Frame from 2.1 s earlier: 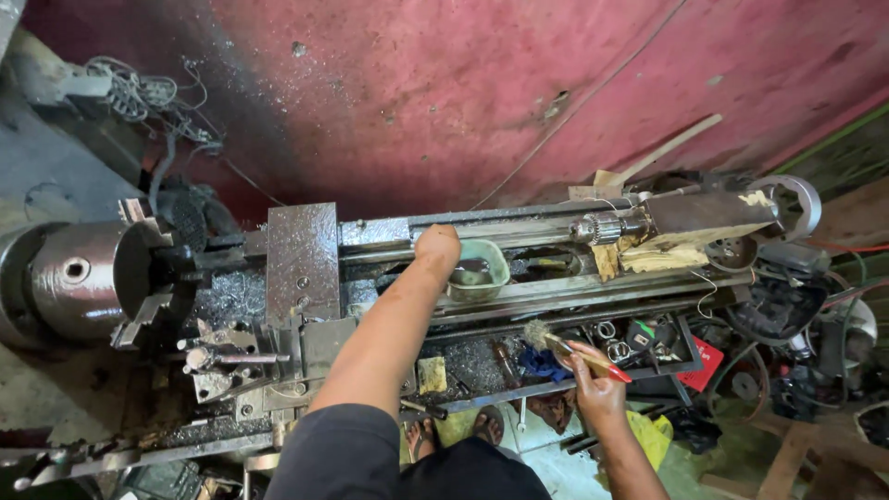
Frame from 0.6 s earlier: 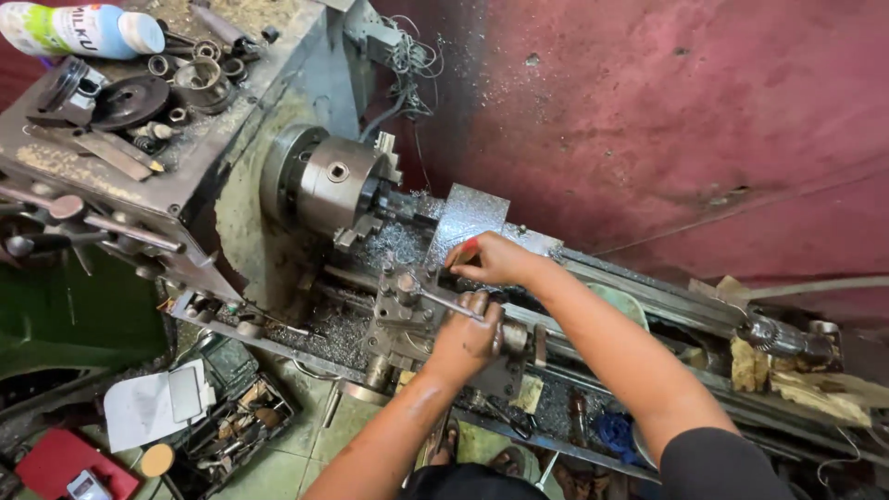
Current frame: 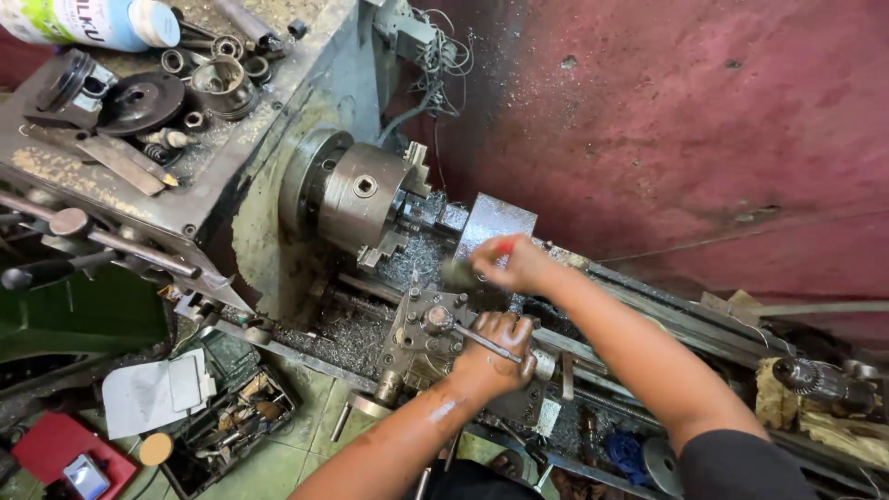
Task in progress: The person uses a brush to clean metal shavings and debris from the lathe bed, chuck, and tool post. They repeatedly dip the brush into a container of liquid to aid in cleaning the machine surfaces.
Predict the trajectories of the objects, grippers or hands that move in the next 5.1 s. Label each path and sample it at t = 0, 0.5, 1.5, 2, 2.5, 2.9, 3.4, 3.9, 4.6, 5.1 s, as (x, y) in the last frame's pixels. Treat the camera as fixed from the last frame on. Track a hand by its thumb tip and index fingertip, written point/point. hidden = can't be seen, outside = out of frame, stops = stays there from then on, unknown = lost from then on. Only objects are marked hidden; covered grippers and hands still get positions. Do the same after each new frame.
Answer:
wooden paintbrush with red tip: (482, 260) (514, 186) (551, 187) (557, 201) (560, 220) (458, 204) (456, 183) (480, 198) (522, 178) (527, 172)
right hand: (476, 265)/(471, 262) (506, 187)/(506, 184) (551, 186)/(548, 183) (552, 202)/(554, 197) (556, 219)/(559, 214) (456, 206)/(459, 199) (455, 186)/(452, 177) (473, 197)/(474, 193) (520, 170)/(521, 171) (516, 168)/(522, 165)

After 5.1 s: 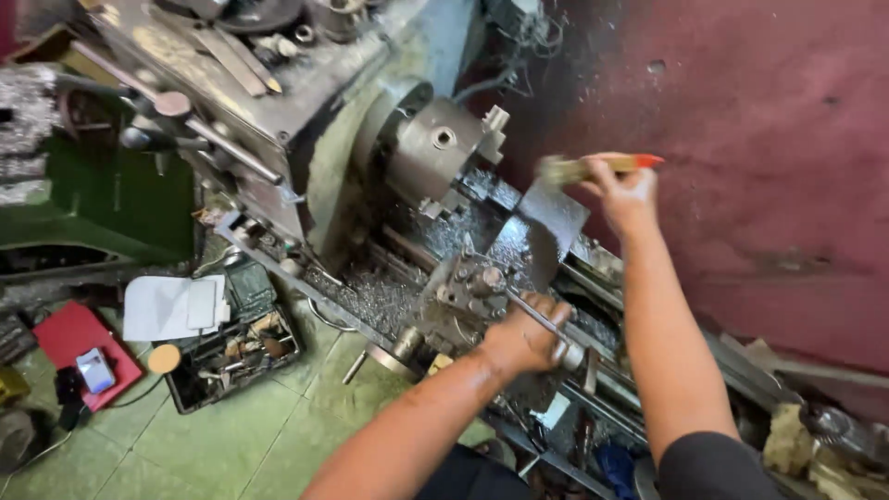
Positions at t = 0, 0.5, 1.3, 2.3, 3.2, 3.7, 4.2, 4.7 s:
wooden paintbrush with red tip: (597, 167) (515, 205) (579, 256) (608, 302) (612, 282) (608, 280) (576, 281) (576, 248)
left hand: (565, 347)/(563, 319) (564, 341)/(560, 314) (472, 309)/(458, 276) (493, 273)/(486, 274) (497, 274)/(485, 271) (498, 280)/(488, 274) (499, 273)/(493, 270) (502, 280)/(483, 266)
right hand: (588, 160)/(593, 159) (503, 216)/(502, 210) (576, 251)/(570, 245) (601, 299)/(596, 291) (608, 280)/(603, 271) (598, 290)/(597, 274) (571, 294)/(560, 278) (572, 253)/(565, 248)

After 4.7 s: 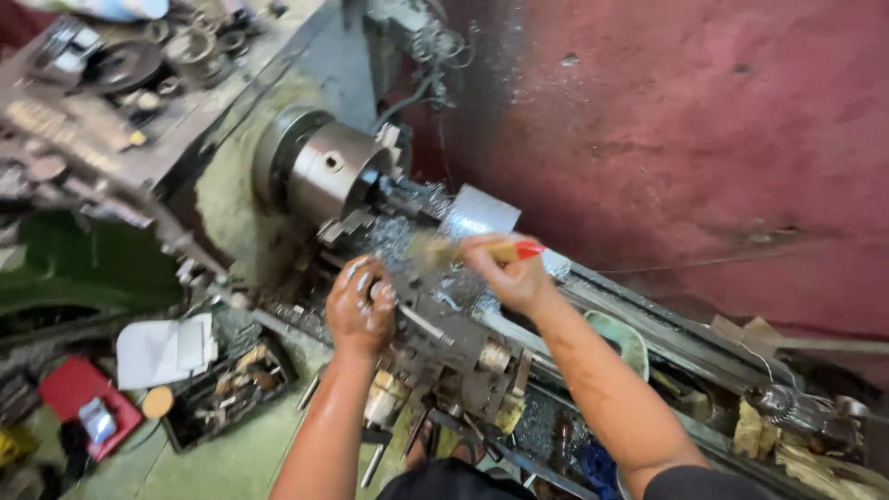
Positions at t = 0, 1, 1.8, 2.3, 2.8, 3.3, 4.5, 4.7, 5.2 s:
wooden paintbrush with red tip: (475, 250) (298, 197) (366, 153) (380, 167) (318, 196) (336, 188) (387, 168) (391, 172) (374, 166)
round metal lathe chuck: (340, 175) (340, 175) (340, 175) (340, 175) (340, 175) (340, 175) (340, 175) (335, 165) (368, 182)
left hand: (391, 292)/(383, 279) (338, 247)/(309, 244) (377, 250)/(381, 235) (355, 225)/(355, 224) (367, 240)/(365, 220) (373, 250)/(379, 230) (316, 237)/(294, 219) (328, 194)/(325, 170) (364, 60)/(418, 104)
right hand: (471, 255)/(465, 251) (298, 205)/(292, 199) (345, 163)/(349, 160) (354, 178)/(371, 186) (300, 203)/(304, 197) (327, 197)/(334, 191) (374, 166)/(385, 170) (380, 170)/(390, 173) (361, 154)/(363, 164)

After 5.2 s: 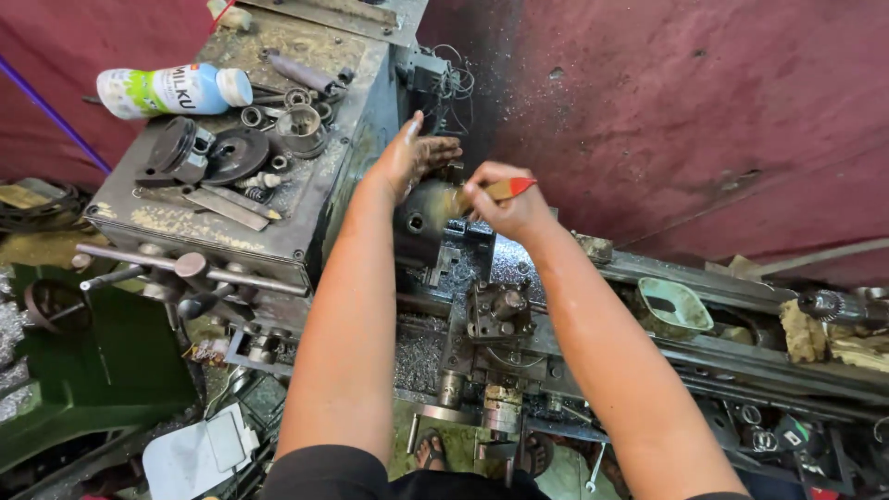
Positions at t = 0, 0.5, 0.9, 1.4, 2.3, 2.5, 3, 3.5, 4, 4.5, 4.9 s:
wooden paintbrush with red tip: (479, 196) (472, 213) (479, 201) (534, 167) (424, 239) (427, 231) (451, 217) (444, 237) (450, 241) (511, 175) (486, 195)
left hand: (416, 112)/(459, 140) (433, 117)/(467, 146) (451, 126)/(476, 154) (462, 217)/(459, 158) (450, 279)/(439, 257) (445, 291)/(441, 266) (439, 297)/(439, 280) (441, 306)/(439, 282) (426, 288)/(415, 270) (451, 175)/(457, 149) (448, 146)/(454, 156)
right hand: (467, 188)/(467, 197) (451, 221)/(449, 223) (461, 193)/(467, 203) (537, 150)/(536, 164) (414, 251)/(414, 242) (411, 238)/(407, 228) (434, 217)/(438, 218) (424, 241)/(427, 240) (440, 249)/(441, 245) (508, 162)/(514, 174) (476, 187)/(483, 194)

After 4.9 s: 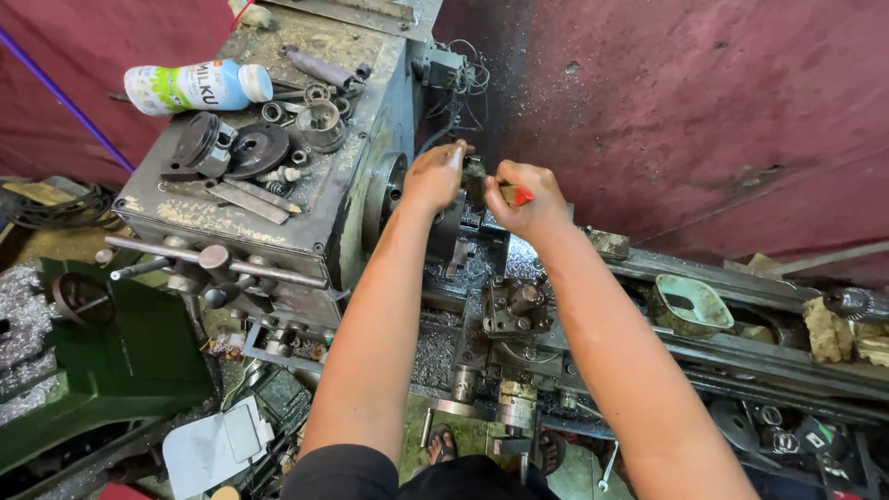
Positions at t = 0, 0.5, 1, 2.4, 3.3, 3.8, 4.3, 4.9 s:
wooden paintbrush with red tip: (501, 190) (509, 180) (507, 190) (495, 199) (520, 182) (507, 191) (494, 195) (472, 214)
left hand: (463, 141)/(468, 151) (463, 136)/(464, 157) (465, 140)/(466, 152) (470, 141)/(470, 153) (463, 253)/(456, 234) (465, 268)/(436, 248) (455, 234)/(436, 260) (458, 249)/(456, 255)
right hand: (491, 182)/(499, 189) (502, 163)/(502, 174) (501, 181)/(510, 189) (487, 194)/(497, 201) (519, 159)/(521, 179) (496, 182)/(507, 193) (485, 176)/(497, 194) (446, 210)/(457, 211)

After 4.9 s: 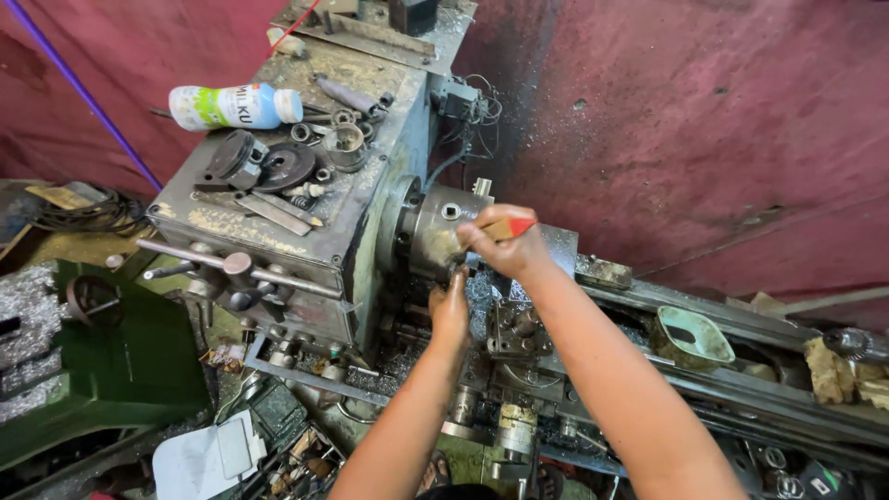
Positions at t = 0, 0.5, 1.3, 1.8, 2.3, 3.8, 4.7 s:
wooden paintbrush with red tip: (483, 233) (480, 214) (488, 239) (487, 240) (515, 206) (541, 184) (516, 219)
left hand: (467, 267)/(464, 274) (463, 273)/(452, 284) (468, 260)/(465, 265) (468, 262)/(461, 267) (465, 281)/(460, 278) (485, 231)/(480, 174) (467, 151)/(484, 179)
right hand: (459, 229)/(469, 230) (464, 212)/(472, 216) (487, 256)/(477, 250) (489, 253)/(467, 251) (514, 216)/(500, 215) (539, 175)/(538, 179) (506, 219)/(506, 220)

